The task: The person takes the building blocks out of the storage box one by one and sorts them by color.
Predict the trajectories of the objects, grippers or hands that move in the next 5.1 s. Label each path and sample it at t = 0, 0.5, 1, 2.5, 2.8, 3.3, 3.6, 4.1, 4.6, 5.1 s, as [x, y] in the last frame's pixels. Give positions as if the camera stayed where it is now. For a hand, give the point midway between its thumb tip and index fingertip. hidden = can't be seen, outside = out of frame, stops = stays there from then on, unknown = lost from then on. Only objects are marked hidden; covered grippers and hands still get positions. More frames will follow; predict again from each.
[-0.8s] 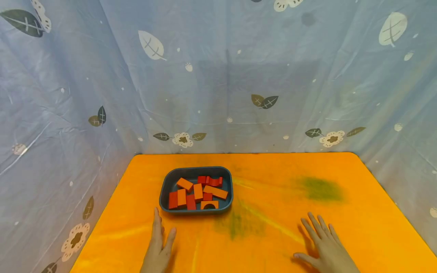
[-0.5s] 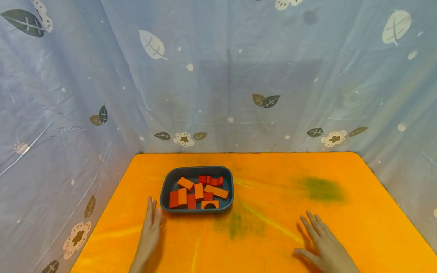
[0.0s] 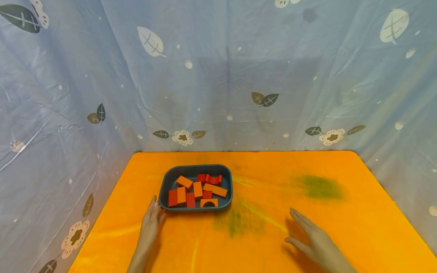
long orange rectangular block: [215, 190] [215, 190] [215, 190] [211, 189] [217, 189] [229, 180] [240, 172] [254, 178] stops
right hand: [289, 226] [261, 212] [234, 196] [220, 195] [224, 188] [238, 181] [250, 171] [263, 177] [264, 179] [264, 172]

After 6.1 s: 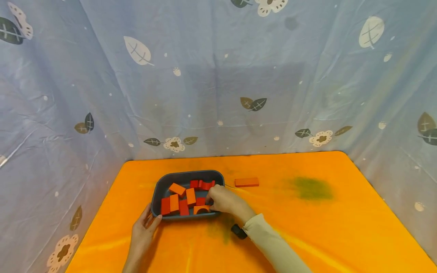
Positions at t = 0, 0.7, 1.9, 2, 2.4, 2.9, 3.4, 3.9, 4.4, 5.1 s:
orange arch block: [202, 209] [202, 209] [219, 186] [225, 183] [251, 176] [268, 179] stops
right hand: [207, 210] [209, 211] [225, 185] [232, 182] [258, 176] [275, 178] [278, 180] [276, 177] [245, 181] [189, 204]

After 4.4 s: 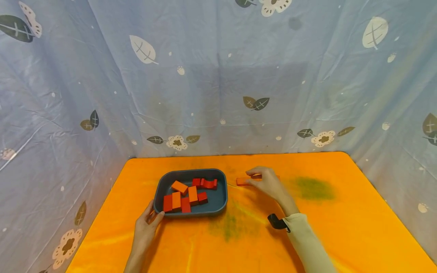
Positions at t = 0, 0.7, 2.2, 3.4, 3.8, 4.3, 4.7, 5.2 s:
thick orange rectangular block: [193, 195] [193, 195] [198, 193] [220, 181] [247, 176] [277, 177] [292, 178] [289, 181]
right hand: [246, 179] [191, 201] [204, 196] [225, 181] [252, 176] [284, 177] [298, 179] [296, 180]

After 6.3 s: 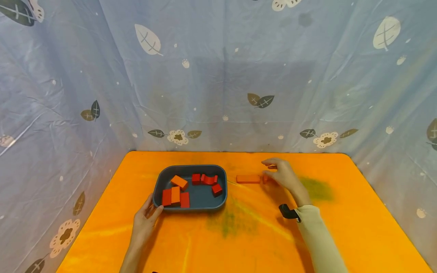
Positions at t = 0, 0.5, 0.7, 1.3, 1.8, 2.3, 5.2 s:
right hand: [264, 169] [223, 169] [209, 173] [186, 182] [184, 190] [185, 188] unknown

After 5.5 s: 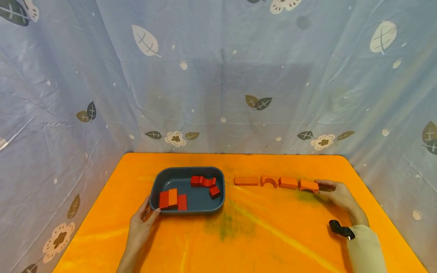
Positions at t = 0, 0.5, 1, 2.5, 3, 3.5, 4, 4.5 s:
thick orange rectangular block: [173, 197] [173, 197] [173, 197] [172, 197] [173, 195] [175, 193] [181, 187] [188, 186]
right hand: [318, 187] [305, 176] [257, 180] [173, 207] [173, 205] [182, 201] [181, 188] [192, 185]

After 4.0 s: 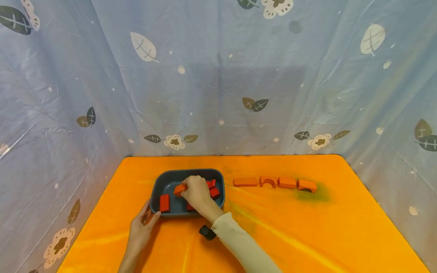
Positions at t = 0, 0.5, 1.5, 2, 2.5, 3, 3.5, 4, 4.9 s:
thick orange rectangular block: [181, 189] [188, 188] [248, 174] [286, 175] [322, 177] [328, 185] hidden hidden [328, 191]
right hand: [181, 190] [191, 187] [254, 174] unknown

